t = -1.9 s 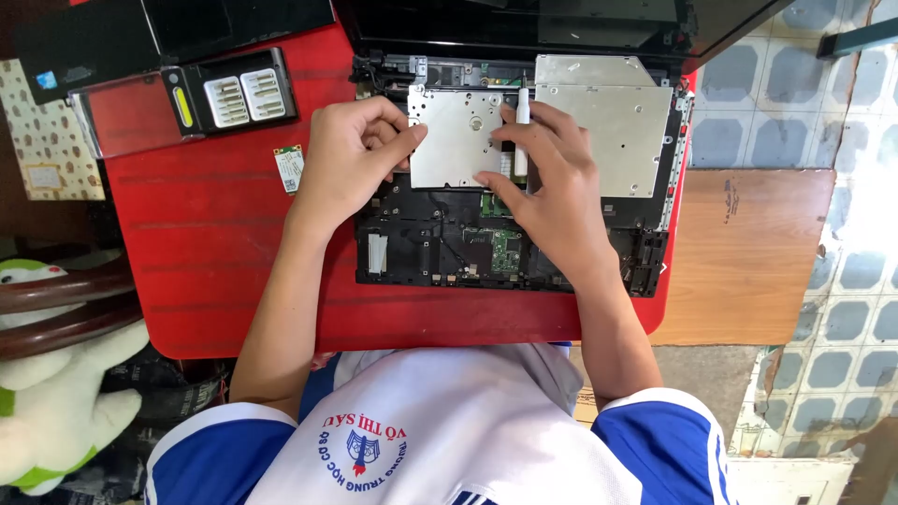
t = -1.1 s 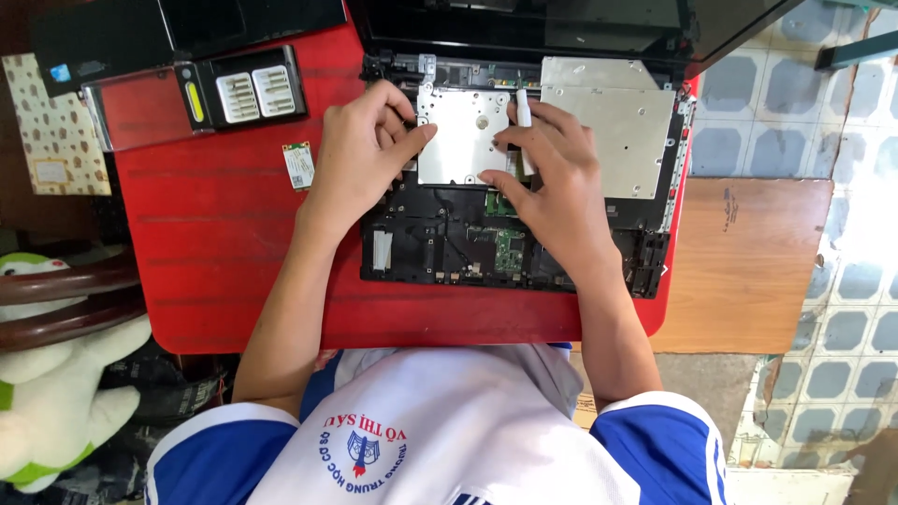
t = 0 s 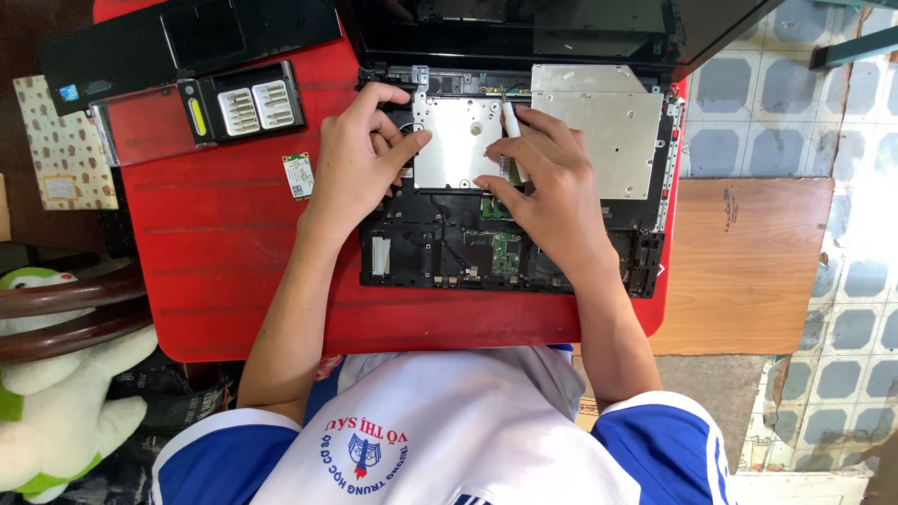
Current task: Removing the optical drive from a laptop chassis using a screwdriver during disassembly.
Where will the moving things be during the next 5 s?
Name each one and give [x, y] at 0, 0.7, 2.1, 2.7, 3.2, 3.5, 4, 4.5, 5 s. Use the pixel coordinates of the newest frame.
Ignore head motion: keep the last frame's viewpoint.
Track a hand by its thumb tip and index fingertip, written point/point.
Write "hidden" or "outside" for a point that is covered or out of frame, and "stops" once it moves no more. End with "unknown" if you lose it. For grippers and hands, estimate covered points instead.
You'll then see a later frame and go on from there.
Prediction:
white precision screwdriver: [514, 129] [507, 138] [505, 148] [504, 146] [653, 92] [695, 107] [680, 100] [691, 98] [708, 91]
left hand: [428, 133]/[409, 105] [428, 133]/[407, 104] [425, 134]/[407, 103] [445, 169]/[489, 150] [461, 159]/[485, 152] [458, 151]/[489, 151] [455, 151]/[489, 152] [457, 147]/[476, 99] [447, 147]/[463, 87]
right hand: [475, 177]/[495, 156] [477, 189]/[492, 169] [487, 179]/[489, 175] [484, 184]/[489, 174] [624, 106]/[617, 105] [670, 102]/[660, 112] [655, 104]/[643, 102] [661, 101]/[651, 104] [667, 115]/[670, 95]

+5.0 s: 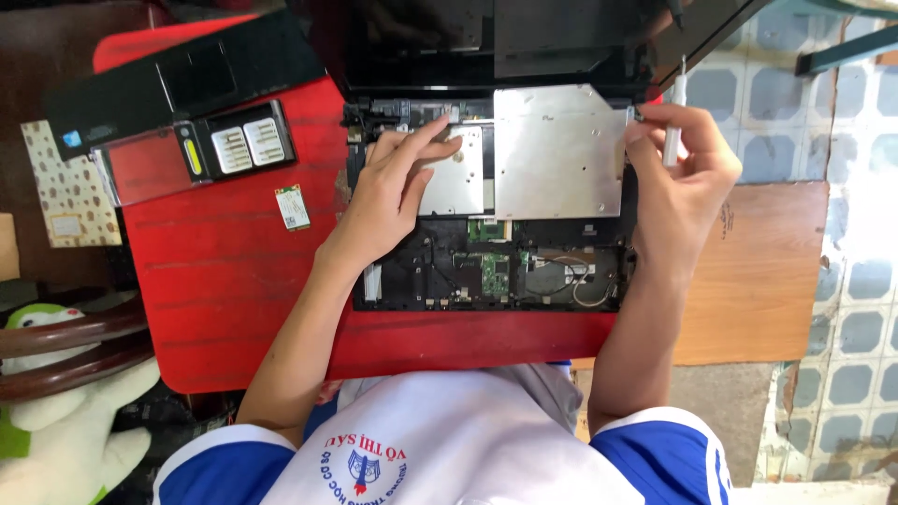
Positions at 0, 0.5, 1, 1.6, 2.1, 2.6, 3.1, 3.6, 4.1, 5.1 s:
silver optical drive: [560, 153] [553, 151] [550, 151] [542, 150] [527, 150] [515, 152] [481, 166] [475, 165] [458, 164] [458, 168]
white precision screwdriver: [676, 112] [684, 113] [680, 113] [669, 111] [652, 111] [636, 114] [600, 126] [601, 121] [577, 126] [553, 142]
left hand: [432, 173]/[443, 118] [431, 166]/[432, 116] [431, 172]/[444, 139] [454, 187]/[459, 160] [455, 193]/[445, 140] [455, 189]/[438, 137] [402, 154]/[415, 132] [405, 149]/[379, 155] [396, 143]/[384, 148] [390, 142]/[394, 131]
right hand: [640, 135]/[641, 116] [625, 139]/[665, 125] [616, 137]/[658, 120] [609, 138]/[646, 119] [592, 136]/[627, 119] [577, 144]/[604, 122] [547, 169]/[572, 144] [546, 168]/[582, 128] [523, 172]/[557, 127] [511, 178]/[533, 132]

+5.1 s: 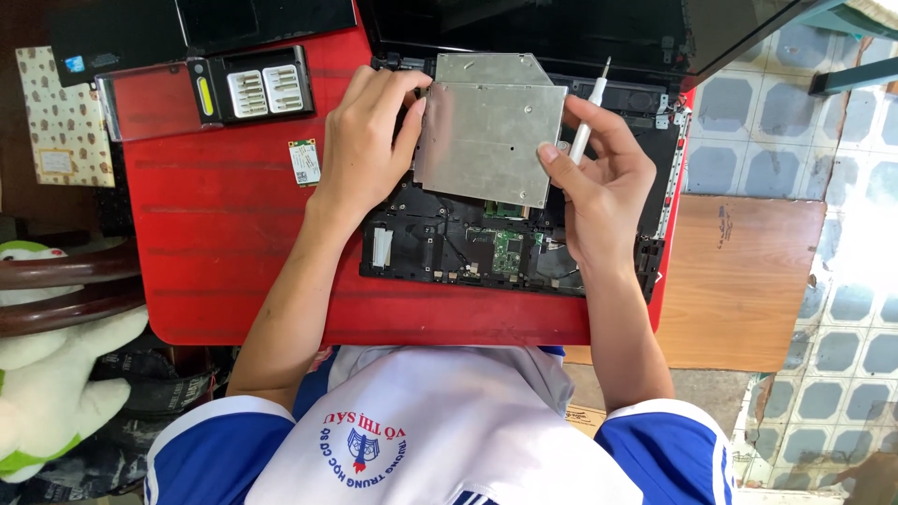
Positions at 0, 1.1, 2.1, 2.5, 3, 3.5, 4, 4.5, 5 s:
white precision screwdriver: [589, 115] [617, 109] [612, 107] [598, 109] stops
left hand: [418, 98]/[424, 86] [421, 116]/[421, 128] [421, 121]/[417, 129] [423, 104]/[409, 131] [422, 105]/[414, 130] [418, 100]/[418, 121] [419, 99]/[413, 125] [417, 98]/[414, 123] [418, 99]/[419, 118]
right hand: [540, 150]/[569, 103] [575, 153]/[608, 101] [570, 149]/[602, 102] [555, 151]/[585, 105] stops

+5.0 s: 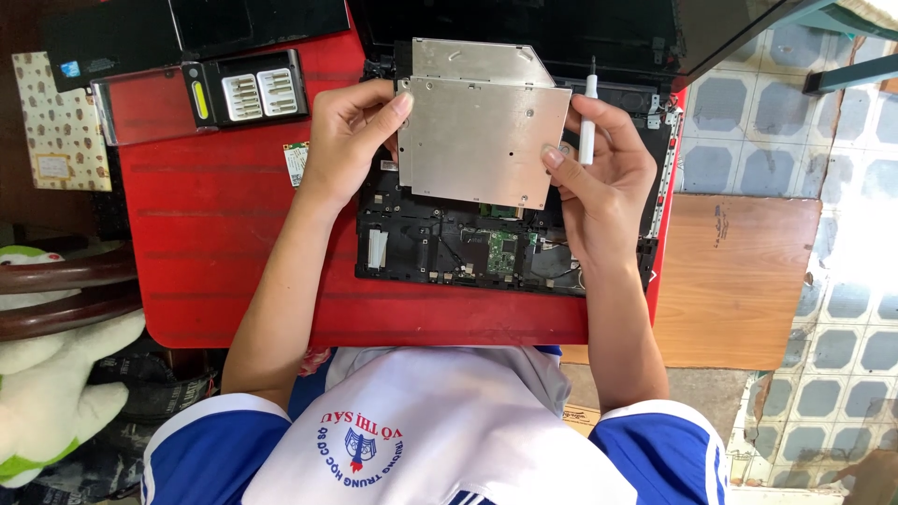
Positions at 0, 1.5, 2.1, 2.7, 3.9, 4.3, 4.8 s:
silver optical drive: [483, 123] [481, 124] [480, 125] [478, 126] [480, 124] [481, 105] [490, 111]
white precision screwdriver: [589, 112] [587, 118] [580, 131] [573, 134] [581, 164] [563, 114] [612, 129]
left hand: [411, 100]/[413, 120] [411, 98]/[412, 120] [410, 97]/[414, 118] [410, 97]/[410, 121] [407, 107]/[437, 94] [424, 114]/[433, 83] [434, 135]/[443, 98]
right hand: [543, 154]/[576, 106] [549, 147]/[575, 100] [550, 148]/[565, 103] [535, 156]/[558, 110] [554, 172]/[548, 181] [548, 149]/[532, 135] [582, 128]/[591, 106]

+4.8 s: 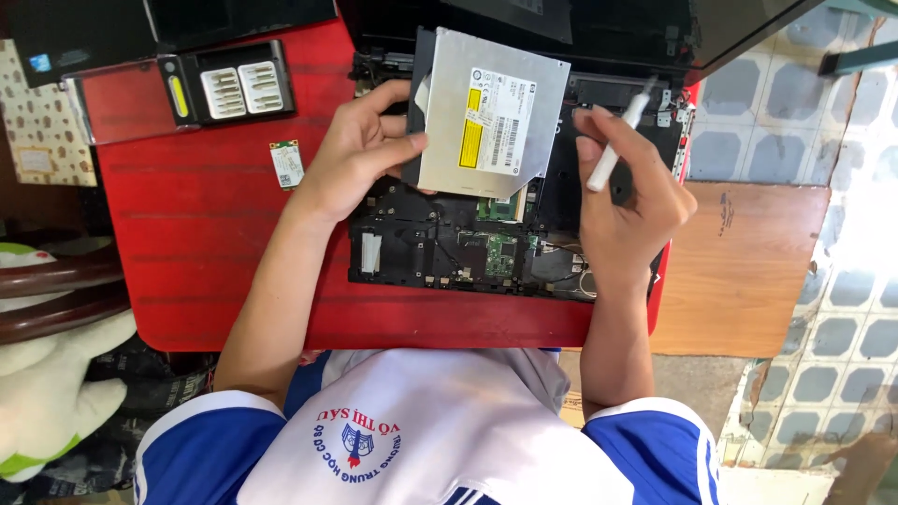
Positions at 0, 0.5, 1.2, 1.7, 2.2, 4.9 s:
silver optical drive: [488, 114] [479, 127] [474, 137] [476, 131] [477, 135] [473, 146]
white precision screwdriver: [619, 140] [611, 163] [565, 176] [556, 162] [556, 158] hidden
left hand: [428, 140]/[438, 98] [425, 133]/[402, 139] [429, 116]/[407, 68] [461, 148]/[429, 70] [465, 144]/[435, 69] [450, 123]/[419, 64]
right hand: [587, 137]/[597, 114] [608, 142]/[581, 154] [558, 161]/[561, 148] [554, 158]/[548, 147] [557, 151]/[549, 143] [442, 36]/[441, 57]

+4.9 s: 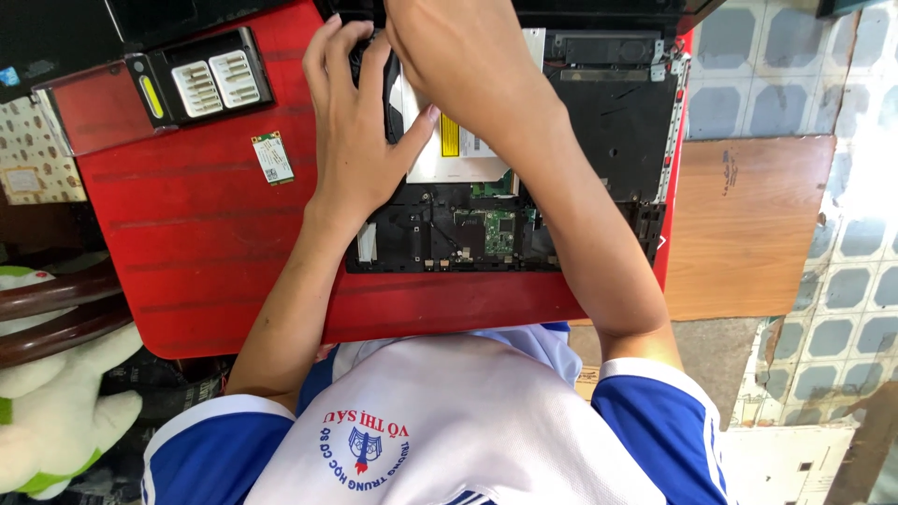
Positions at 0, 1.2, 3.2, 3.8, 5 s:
right hand: [416, 2]/[417, 26] [409, 3]/outside outside [413, 19]/outside [404, 6]/outside

